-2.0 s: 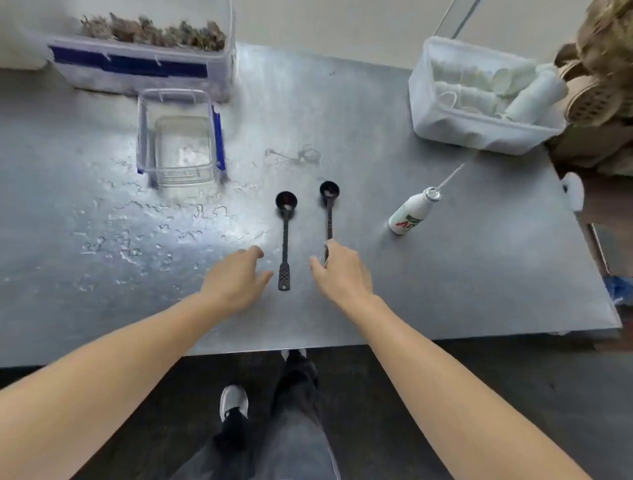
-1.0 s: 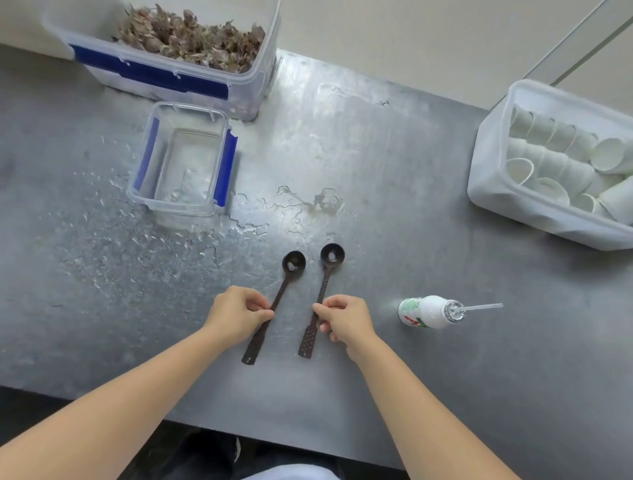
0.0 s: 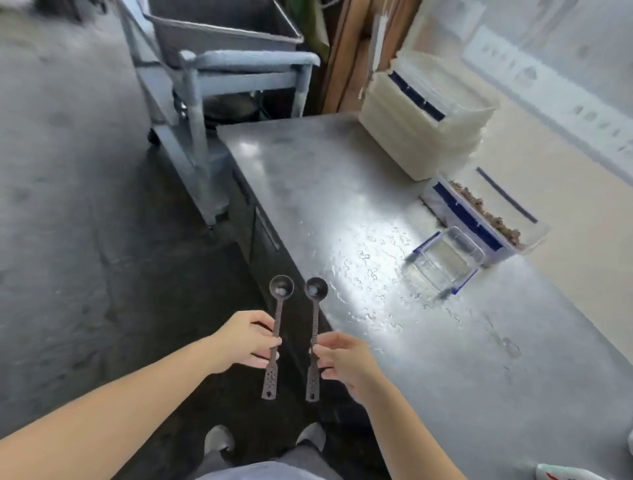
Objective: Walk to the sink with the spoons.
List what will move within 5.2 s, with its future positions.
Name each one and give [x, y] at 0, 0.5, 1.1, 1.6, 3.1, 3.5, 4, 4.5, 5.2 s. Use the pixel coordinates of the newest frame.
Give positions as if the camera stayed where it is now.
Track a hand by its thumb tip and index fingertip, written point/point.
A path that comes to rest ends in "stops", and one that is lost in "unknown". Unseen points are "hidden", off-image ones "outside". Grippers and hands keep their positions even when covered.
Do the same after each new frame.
dark brown long-handled spoon: [275, 336] [85, 368] outside outside outside hidden hidden hidden hidden
dark brown long-handled spoon: [315, 338] [138, 340] [9, 289] outside outside outside hidden hidden hidden
left hand: [278, 344]/[277, 334] [97, 369]/[93, 360] outside outside outside outside unknown
right hand: [313, 346]/[313, 343] [154, 346]/[145, 347] [38, 296]/[29, 297] outside outside outside unknown

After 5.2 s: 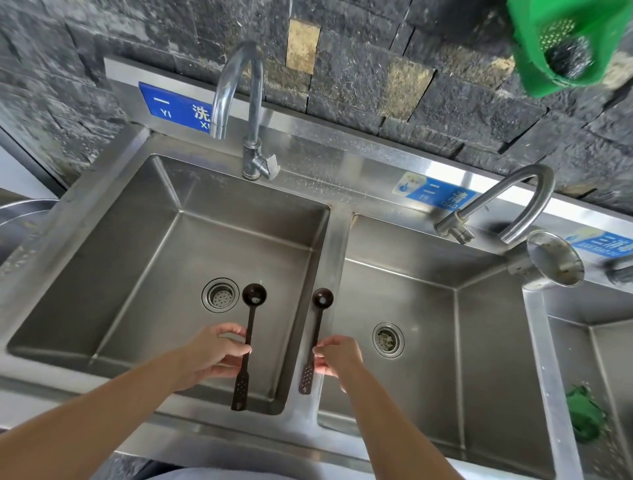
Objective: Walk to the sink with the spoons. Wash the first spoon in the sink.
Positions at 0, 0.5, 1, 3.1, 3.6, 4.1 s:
dark brown long-handled spoon: [247, 346] [235, 348] [195, 320] [197, 256] [194, 263] [194, 268]
left hand: [248, 353]/[249, 340] [237, 354]/[240, 344] [196, 322]/[195, 313] [209, 231]/[215, 240] [206, 239]/[212, 245] [207, 241]/[211, 251]
right hand: [315, 359]/[315, 352] [326, 367]/[317, 365] [308, 356]/[301, 355] unknown

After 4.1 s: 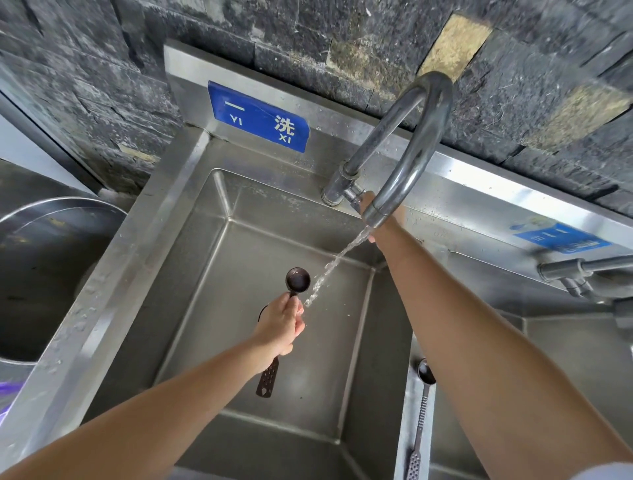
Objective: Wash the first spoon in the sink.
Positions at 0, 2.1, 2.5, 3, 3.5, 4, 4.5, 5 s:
dark brown long-handled spoon: [281, 332] [307, 327] [302, 326] [297, 327] [288, 335] [277, 363] [294, 366] [300, 347]
left hand: [293, 296]/[300, 310] [324, 289]/[335, 307] [318, 289]/[327, 306] [315, 285]/[324, 308] [304, 297]/[312, 313] [291, 318]/[302, 338] [313, 318]/[318, 345] [316, 291]/[326, 300]
right hand: [368, 200]/[364, 206] [359, 210]/[364, 205] [348, 217]/[361, 207] unknown

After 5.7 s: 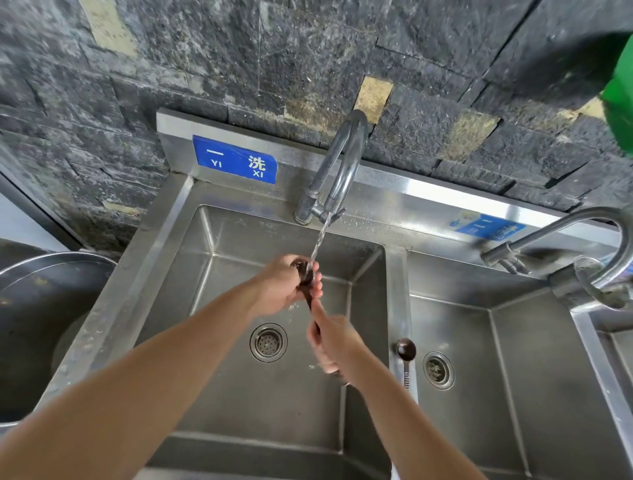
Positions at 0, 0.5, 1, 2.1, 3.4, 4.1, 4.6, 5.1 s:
dark brown long-handled spoon: [318, 319] [337, 307] [347, 269] [293, 280] [248, 282] [239, 284] [265, 277] [317, 276]
left hand: [306, 279]/[320, 269] [299, 275]/[313, 271] [299, 279]/[310, 273] [245, 301]/[256, 290] [198, 292]/[207, 280] [183, 294]/[200, 282] [210, 284]/[228, 272] [266, 274]/[280, 260]
right hand: [311, 297]/[317, 342] [318, 286]/[331, 326] [352, 287]/[356, 273] [289, 279]/[289, 283] [311, 286]/[310, 283] [303, 292]/[302, 288] [329, 290]/[327, 287] [371, 297]/[371, 298]

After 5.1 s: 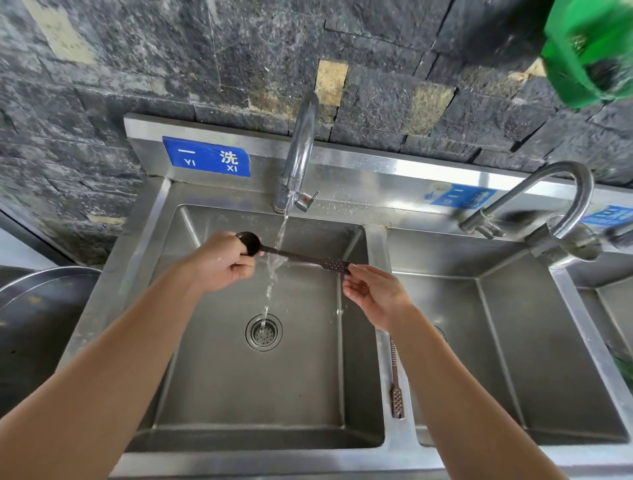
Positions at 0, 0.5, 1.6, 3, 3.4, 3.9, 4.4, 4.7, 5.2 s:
dark brown long-handled spoon: [294, 256] [305, 280] [315, 289] [297, 285] [291, 284] [296, 294] [344, 330] [357, 356] [397, 369]
left hand: [244, 260]/[256, 244] [272, 223]/[284, 238] [291, 229]/[289, 229] [277, 250]/[278, 244] [274, 238]/[275, 237] [316, 206]/[315, 241] [362, 209]/[368, 271] [354, 242]/[368, 297] [359, 215]/[383, 267]
right hand: [347, 270]/[347, 271] [335, 313]/[329, 328] [340, 325]/[342, 341] [303, 201]/[298, 201] [296, 210]/[292, 216] [291, 256]/[274, 275] [307, 271]/[310, 304] [320, 300]/[329, 334] [356, 314]/[344, 352]

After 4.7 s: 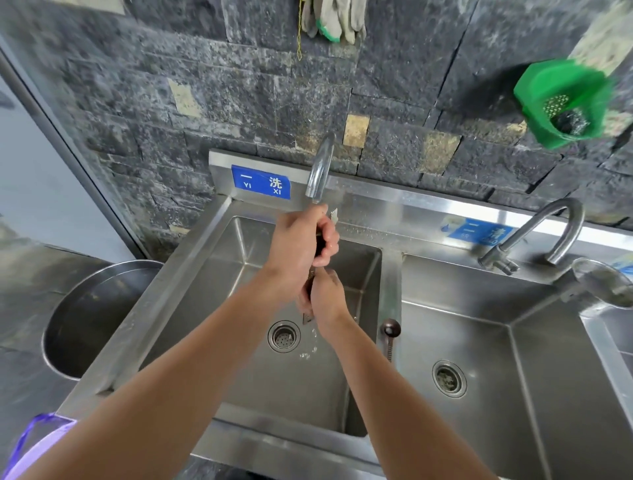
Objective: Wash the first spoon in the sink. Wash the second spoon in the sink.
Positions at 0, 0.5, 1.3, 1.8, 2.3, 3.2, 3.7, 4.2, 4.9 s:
dark brown long-handled spoon: [313, 276] [325, 267] [298, 295] [279, 288] [173, 274] [147, 272] [147, 275] [149, 276] hidden
left hand: [325, 210]/[324, 238] [322, 186]/[327, 211] [288, 214]/[290, 233] [286, 299]/[291, 273] [191, 288]/[196, 272] [152, 287]/[161, 278] [151, 288]/[155, 277] [231, 302]/[238, 297] [377, 347]/[375, 351]
right hand: [310, 267]/[310, 286] [337, 282]/[324, 310] [310, 335]/[306, 339] [279, 339]/[278, 336] [186, 316]/[185, 308] [143, 309]/[148, 297] [148, 315]/[159, 305] [253, 314]/[260, 304] [391, 384]/[393, 374]

